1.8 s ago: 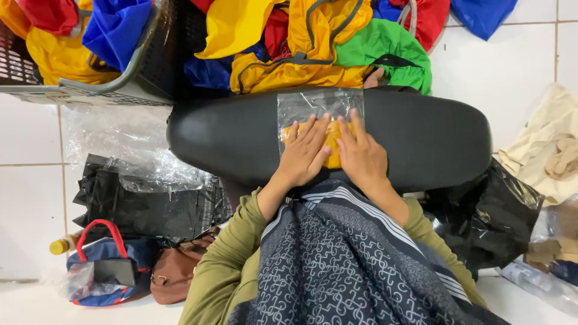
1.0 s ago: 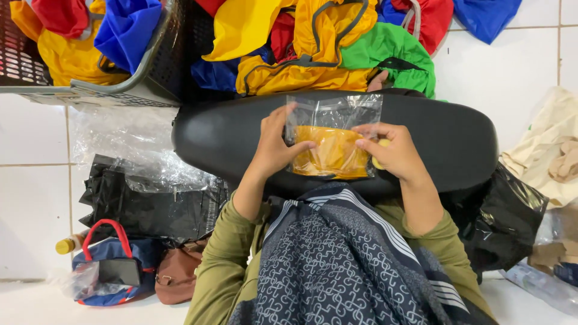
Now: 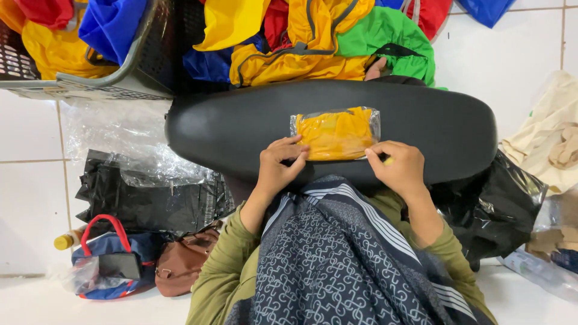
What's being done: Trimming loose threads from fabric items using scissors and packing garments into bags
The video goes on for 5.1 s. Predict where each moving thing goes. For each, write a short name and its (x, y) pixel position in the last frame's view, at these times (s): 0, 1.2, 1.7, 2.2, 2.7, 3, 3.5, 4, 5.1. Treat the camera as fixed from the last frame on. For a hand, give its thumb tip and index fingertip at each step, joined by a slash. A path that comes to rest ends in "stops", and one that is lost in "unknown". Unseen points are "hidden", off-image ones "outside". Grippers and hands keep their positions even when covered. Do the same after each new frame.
yellow fabric in clear plastic bag: (335, 135) (336, 134) (333, 130) (331, 136) (332, 133) (334, 134) (337, 137) (397, 108) (338, 150)
black plastic mailer bag: hidden hidden hidden hidden (170, 198) (182, 202) (275, 116) (279, 117) (267, 123)
small yellow sponge: (388, 161) (388, 162) (378, 172) (366, 184) stops
left hand: (306, 154)/(306, 155) (341, 145)/(340, 114) (341, 142)/(340, 113) (220, 149)/(208, 131) (195, 213)/(187, 204) (148, 202)/(150, 216) (310, 149)/(296, 143) (310, 148)/(305, 132) (319, 130)/(316, 129)
right hand: (368, 151)/(372, 157) (372, 151)/(377, 142) (336, 162)/(339, 145) (323, 135)/(322, 104) (323, 130)/(325, 104) (325, 131)/(324, 104) (328, 136)/(333, 107) (400, 100)/(427, 84) (330, 147)/(349, 128)

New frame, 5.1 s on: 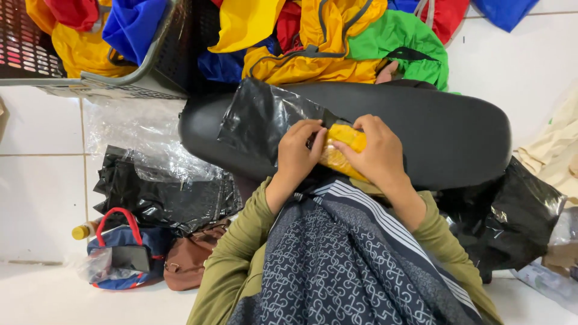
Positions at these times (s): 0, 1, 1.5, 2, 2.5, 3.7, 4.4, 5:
yellow fabric in clear plastic bag: (345, 151) (332, 134) hidden hidden hidden hidden hidden hidden
black plastic mailer bag: (275, 122) (276, 113) (279, 123) (326, 111) (335, 134) (342, 152) (332, 134) (331, 122)
left hand: (326, 131)/(324, 130) (323, 144)/(319, 117) (292, 169)/(301, 146) (283, 114)/(297, 113) (300, 144)/(316, 137) (326, 178)/(329, 152) (319, 159)/(319, 154) (346, 156)/(356, 138)
right hand: (337, 148)/(356, 129) (331, 155)/(324, 153) (335, 131)/(332, 128) (364, 99)/(365, 79) (378, 163)/(362, 134) (371, 171)/(368, 169) (355, 150)/(361, 156) (350, 127)/(353, 116)

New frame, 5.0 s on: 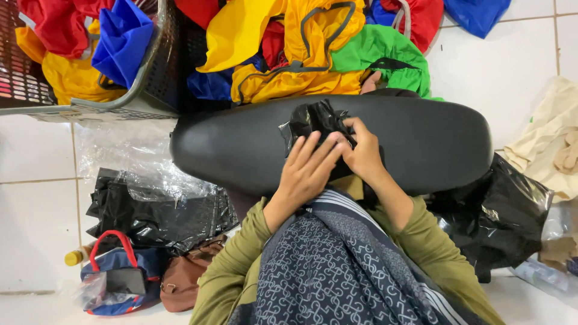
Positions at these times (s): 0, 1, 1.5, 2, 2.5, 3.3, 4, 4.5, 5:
black plastic mailer bag: (319, 131) (316, 129) (313, 130) (315, 141) (330, 136) (330, 138) (344, 125) (565, 190) hidden
left hand: (336, 163)/(344, 145) (311, 148)/(301, 124) (309, 146)/(299, 123) (306, 154)/(292, 130) (291, 183)/(268, 140) (309, 148)/(297, 132) (321, 133)/(312, 131) (359, 205)/(372, 180) (343, 197)/(348, 191)
right hand: (338, 134)/(341, 124) (317, 146)/(310, 124) (316, 144)/(310, 126) (317, 147)/(319, 115) (338, 173)/(331, 163) (320, 146)/(314, 121) (347, 134)/(405, 92) (572, 189)/outside (529, 211)/outside

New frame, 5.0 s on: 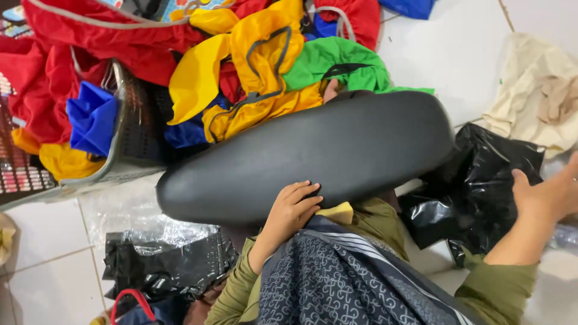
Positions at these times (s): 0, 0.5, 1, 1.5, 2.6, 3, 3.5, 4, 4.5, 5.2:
small yellow sponge: (337, 213) (342, 214) (364, 142) (370, 142) (382, 145) (362, 136) (372, 135) (385, 131) (327, 176) hidden
yellow fabric cover with dark gray trim: (264, 61) (264, 61) (264, 61) (264, 63) (270, 40) stops
red fabric cover with light gray trim: (144, 45) (144, 45) (144, 45) (144, 45) (176, 23) (191, 13) (256, 114) (260, 140) (281, 153) (290, 159)
left hand: (319, 205)/(321, 199) (317, 230)/(331, 224) (332, 167)/(338, 156) (258, 92)/(217, 54) unknown
right hand: (517, 171)/outside (469, 140)/(466, 147) (365, 143)/(365, 119) (359, 142)/(360, 124) (363, 145)/(376, 126) (348, 133)/(353, 114) (363, 140)/(369, 117) (373, 135)/(386, 117) (301, 190)/(320, 182) (402, 191)/(405, 178)

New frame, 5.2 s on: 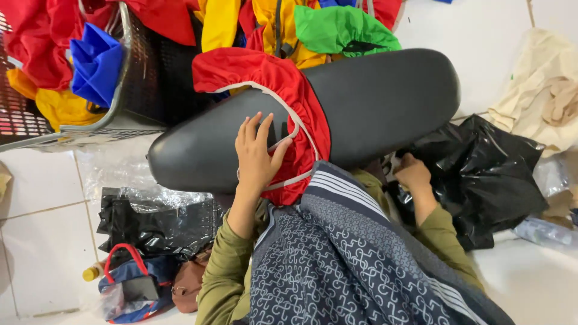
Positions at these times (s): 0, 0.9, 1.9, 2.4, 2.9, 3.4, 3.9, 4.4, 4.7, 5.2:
red fabric cover with light gray trim: (298, 122) (305, 123) (306, 124) (344, 129) (342, 112) (291, 59) (304, 49) (308, 38) (298, 46) (299, 49)
black-handled scissors: hidden hidden (351, 148) (427, 119) (430, 67) (322, 13) (340, 12) outside outside (316, 16)
left hand: (291, 140)/(272, 116) (280, 89)/(258, 95) (337, 139)/(333, 137) (269, 150)/(265, 143) (232, 99)/(242, 81) outside (276, 13)/outside (250, 19)/(260, 17) (250, 4)/(256, 14) (281, 17)/(280, 26)
right hand: (400, 172)/(404, 160) (396, 152)/(396, 153) (345, 156)/(357, 136) (410, 118)/(428, 100) (399, 105)/(410, 59) (297, 38)/(305, 14) (321, 30)/(330, 24) outside outside (297, 21)/(302, 12)

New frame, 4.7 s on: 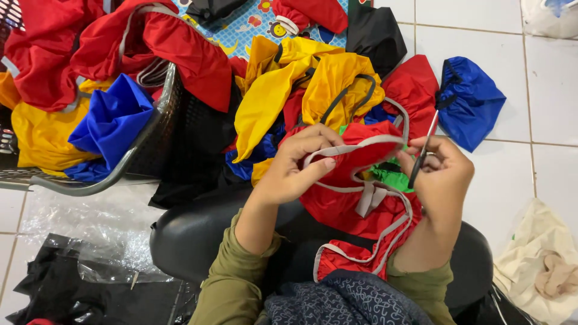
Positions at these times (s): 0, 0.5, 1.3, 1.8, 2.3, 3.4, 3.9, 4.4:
red fabric cover with light gray trim: (352, 185) (359, 198) (355, 201) (340, 192) (342, 190) (343, 202) (344, 197) (362, 212)
black-handled scissors: (423, 153) (396, 188) (423, 151) (408, 188) (404, 180) (410, 186) (400, 189) (427, 187)
left hand: (335, 161)/(334, 166) (365, 188)/(360, 193) (345, 162)/(312, 168) (286, 123)/(265, 138) (309, 141)/(299, 114) (306, 135)/(284, 164) (346, 166)/(326, 122) (369, 199)/(351, 186)
right hand: (403, 155)/(416, 145) (371, 181)/(380, 176) (390, 149)/(412, 141) (388, 207)/(389, 188) (392, 191)/(389, 187) (381, 201)/(394, 180) (375, 198)/(388, 181) (394, 189)/(414, 175)

